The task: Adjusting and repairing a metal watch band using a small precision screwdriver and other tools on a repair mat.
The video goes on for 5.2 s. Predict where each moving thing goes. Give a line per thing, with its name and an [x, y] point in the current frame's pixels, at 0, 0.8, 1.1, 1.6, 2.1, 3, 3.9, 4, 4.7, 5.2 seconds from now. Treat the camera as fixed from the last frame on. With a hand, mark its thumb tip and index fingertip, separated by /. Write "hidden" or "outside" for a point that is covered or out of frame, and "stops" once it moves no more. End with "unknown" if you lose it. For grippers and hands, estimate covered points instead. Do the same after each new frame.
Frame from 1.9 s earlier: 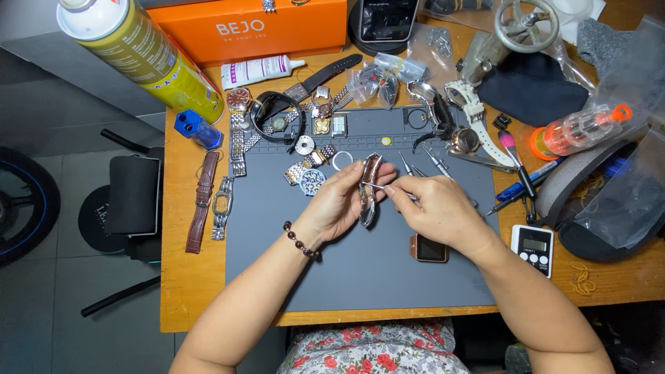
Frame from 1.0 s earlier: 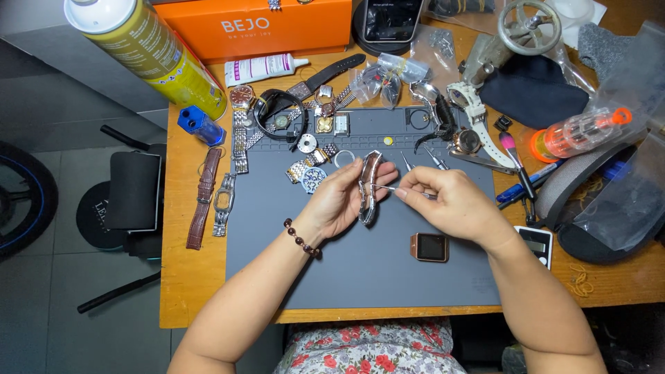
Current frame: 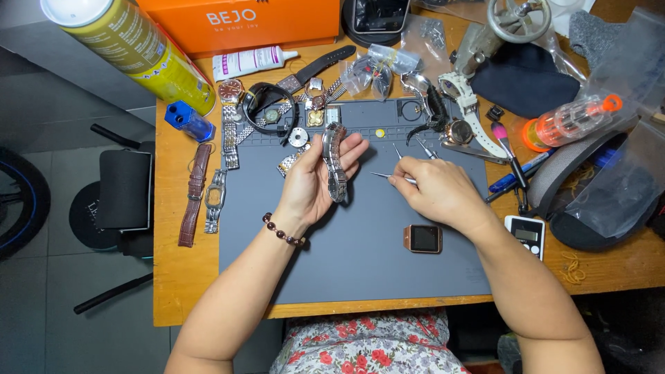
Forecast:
silver metal-band wristwatch: [334, 163] [354, 165] [345, 164] [341, 168] [349, 176] [362, 171] [365, 172] [365, 172] [366, 170] [360, 165]
thin silver precision screwdriver: [398, 178] [401, 179] [404, 176] [402, 177] [384, 197] [404, 181] [388, 182] [387, 182] [394, 181] [382, 171]
left hand: [315, 134]/[345, 129] [336, 138]/[365, 132] [327, 136]/[357, 130] [324, 140]/[362, 136] [331, 147]/[367, 141] [366, 179]/[370, 144] [364, 184]/[368, 142] [364, 183]/[369, 143] [366, 181]/[367, 143] [362, 175]/[362, 139]
right hand: [401, 179]/[401, 183] [403, 181]/[404, 181] [408, 180]/[408, 179] [404, 180]/[404, 178] [379, 195]/[374, 200] [405, 185]/[401, 178] [393, 185]/[395, 185] [393, 185]/[395, 185] [400, 181]/[392, 186] [393, 171]/[396, 190]

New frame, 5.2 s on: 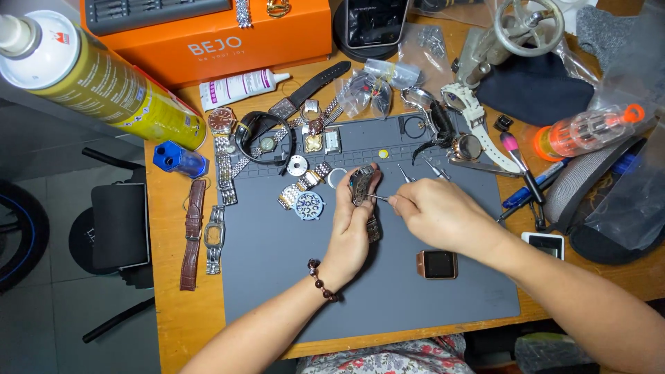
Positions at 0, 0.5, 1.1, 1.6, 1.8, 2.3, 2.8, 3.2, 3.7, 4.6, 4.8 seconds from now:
silver metal-band wristwatch: [363, 194] [360, 193] [363, 194] [357, 202] [359, 213] [360, 227] [429, 240] [411, 213] [393, 187] [394, 180] [395, 180]
thin silver precision screwdriver: [388, 199] [381, 197] [383, 200] [411, 202] [389, 219] [380, 230] [460, 208] [427, 154] [402, 212] [395, 212] [395, 211]
left hand: [366, 205]/[363, 166] [363, 202]/[359, 163] [363, 204]/[359, 162] [349, 190]/[362, 166] [344, 198]/[359, 166] [344, 216]/[356, 182] [383, 231]/[423, 234] [402, 239]/[412, 201] [385, 209]/[394, 186] [383, 201]/[391, 186] [385, 203]/[391, 186]
right hand: [399, 200]/[404, 219] [398, 200]/[400, 206] [400, 203]/[405, 212] [403, 216]/[405, 216] [377, 234]/[383, 225] [376, 243]/[372, 233] [471, 221]/[463, 216] [431, 171]/[426, 165] [418, 221]/[414, 215] [408, 219]/[407, 216] [409, 218]/[409, 215]

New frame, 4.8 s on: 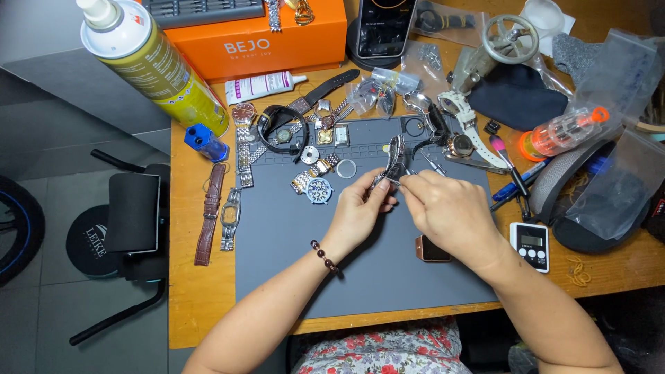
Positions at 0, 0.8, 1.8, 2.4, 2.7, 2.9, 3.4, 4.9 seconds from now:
thin silver precision screwdriver: [395, 182] [405, 187] [393, 183] [405, 180] [406, 182] [407, 182] [413, 183] [421, 170]
right hand: [406, 186]/[406, 186] [414, 186]/[408, 191] [410, 188]/[413, 193] [416, 188]/[415, 184] [416, 186]/[417, 186] [417, 185]/[421, 192] [418, 188]/[416, 185] [422, 178]/[417, 174]

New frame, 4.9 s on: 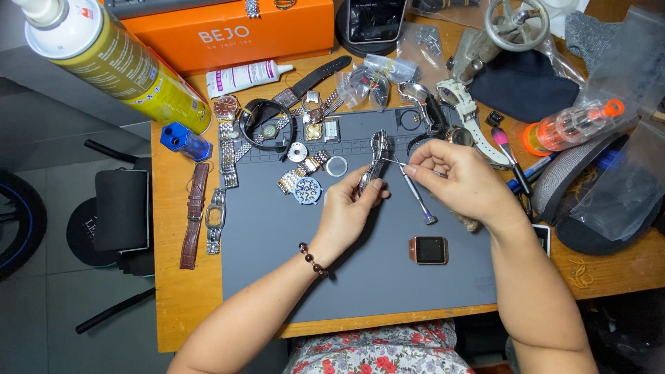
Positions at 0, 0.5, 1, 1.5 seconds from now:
silver metal-band wristwatch: [376, 160] [366, 176] [362, 176] [369, 174]
thin silver precision screwdriver: [414, 167] [387, 167] [392, 166] [400, 156]
left hand: [376, 184]/[376, 169] [368, 184]/[360, 164] [364, 187]/[356, 167] [351, 178]/[351, 167]
right hand: [415, 176]/[410, 171] [391, 175]/[386, 176] [393, 172]/[390, 176] [404, 160]/[397, 162]

